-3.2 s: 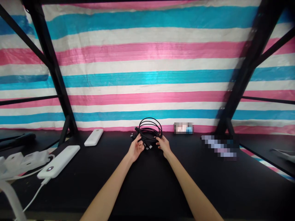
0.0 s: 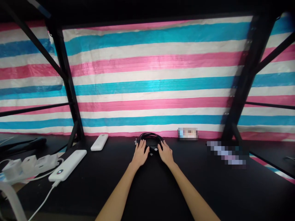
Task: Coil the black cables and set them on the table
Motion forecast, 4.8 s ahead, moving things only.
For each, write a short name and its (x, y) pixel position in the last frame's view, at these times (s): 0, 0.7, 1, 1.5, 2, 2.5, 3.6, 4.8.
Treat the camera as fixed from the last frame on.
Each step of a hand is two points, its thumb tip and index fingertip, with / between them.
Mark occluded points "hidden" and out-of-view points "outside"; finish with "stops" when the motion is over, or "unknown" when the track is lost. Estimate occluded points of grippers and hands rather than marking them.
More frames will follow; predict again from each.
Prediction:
left hand: (149, 147)/(148, 141) (146, 145)/(146, 138) (141, 144)/(140, 139) (144, 145)/(141, 140) (146, 146)/(140, 140) (143, 144)/(140, 138) (145, 147)/(141, 141) (142, 144)/(139, 140)
right hand: (159, 144)/(161, 140) (163, 142)/(167, 139) (166, 142)/(169, 139) (161, 143)/(162, 140) (159, 142)/(162, 138) (158, 143)/(161, 139) (161, 144)/(161, 143) (155, 146)/(155, 141)

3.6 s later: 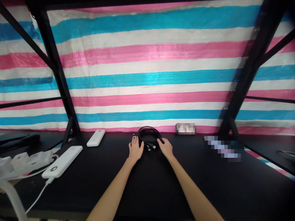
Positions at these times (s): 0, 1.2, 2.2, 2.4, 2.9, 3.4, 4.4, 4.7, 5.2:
bundle of coiled black cables: (149, 136) (144, 137) (144, 137) (145, 137) (144, 136) (139, 137) (116, 137) stops
left hand: (143, 142)/(139, 137) (139, 140)/(136, 135) (138, 141)/(139, 138) (142, 142)/(143, 138) (148, 149)/(147, 140) (140, 146)/(140, 142) (126, 144)/(123, 140) (131, 141)/(124, 136) (123, 140)/(122, 140)
right hand: (159, 139)/(159, 138) (153, 141)/(153, 136) (159, 140)/(161, 136) (158, 139)/(161, 136) (155, 140)/(157, 134) (151, 147)/(151, 135) (139, 157)/(134, 152) stops

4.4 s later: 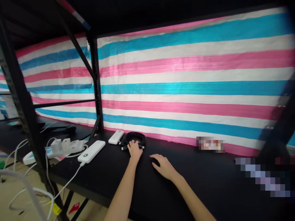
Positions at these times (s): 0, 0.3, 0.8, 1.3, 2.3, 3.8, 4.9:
black cable with silver plugs: hidden hidden hidden (130, 135) (162, 153) (167, 147) (167, 146)
left hand: (142, 148)/(140, 143) (148, 146)/(141, 140) (140, 143)/(138, 143) (136, 138)/(135, 137) (158, 146)/(157, 143) (149, 138)/(150, 139) (151, 137)/(149, 143)
right hand: (154, 163)/(150, 157) (154, 163)/(150, 159) (155, 163)/(150, 159) (154, 163)/(150, 159) (172, 149)/(170, 147) (193, 145)/(190, 144) (189, 140)/(184, 137)

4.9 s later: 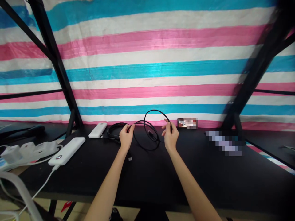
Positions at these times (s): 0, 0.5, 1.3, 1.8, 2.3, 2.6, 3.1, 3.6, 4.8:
black cable with silver plugs: (149, 131) (149, 130) (148, 132) (145, 133) (147, 137) (148, 139) (147, 140) (145, 147) (148, 151)
left hand: (133, 125)/(131, 131) (133, 127)/(134, 127) (128, 126)/(131, 126) (133, 129)/(135, 128) (140, 129)/(135, 123) (141, 130)/(141, 127) (140, 131)/(137, 125) (141, 132)/(138, 139) (141, 137)/(140, 135)
right hand: (169, 123)/(165, 120) (166, 124)/(162, 120) (169, 123)/(166, 121) (152, 125)/(144, 128) (149, 139)/(143, 136) (151, 136)/(145, 136) (154, 130)/(158, 122) (150, 132)/(151, 133) (151, 136)/(151, 137)

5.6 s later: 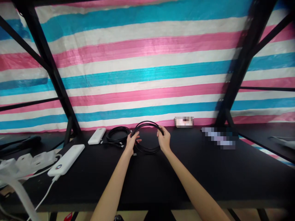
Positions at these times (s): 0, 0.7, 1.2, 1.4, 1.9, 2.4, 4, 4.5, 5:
black cable with silver plugs: (148, 137) (148, 141) (149, 140) (149, 140) (149, 140) (142, 137) (151, 137) stops
right hand: (159, 129)/(156, 130) (155, 129)/(158, 137) (155, 131)/(156, 132) (154, 130)/(155, 132) (156, 129)/(158, 134) (151, 137)/(151, 141) (160, 135)/(161, 133) (158, 134)/(160, 129) (141, 141)/(141, 143)

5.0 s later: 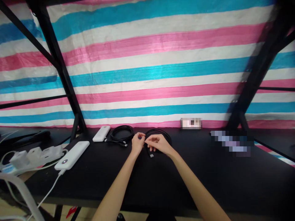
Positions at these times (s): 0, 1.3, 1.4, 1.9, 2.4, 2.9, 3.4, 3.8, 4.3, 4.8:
black cable with silver plugs: hidden hidden (120, 129) (136, 124) (147, 135) (132, 130) (122, 138) (122, 136) (123, 136) (142, 125)
left hand: (144, 137)/(145, 136) (128, 135)/(129, 135) (125, 132)/(127, 131) (138, 132)/(140, 127) (141, 132)/(133, 127) (118, 130)/(123, 133) (121, 134)/(108, 136) (116, 138)/(106, 138) (113, 136)/(105, 137) (132, 127)/(131, 126)
right hand: (146, 141)/(146, 143) (144, 155)/(142, 154) (144, 153)/(142, 153) (161, 126)/(150, 131) (154, 132)/(153, 130) (138, 138)/(141, 136) (128, 138)/(130, 135) (130, 140)/(131, 134) unknown

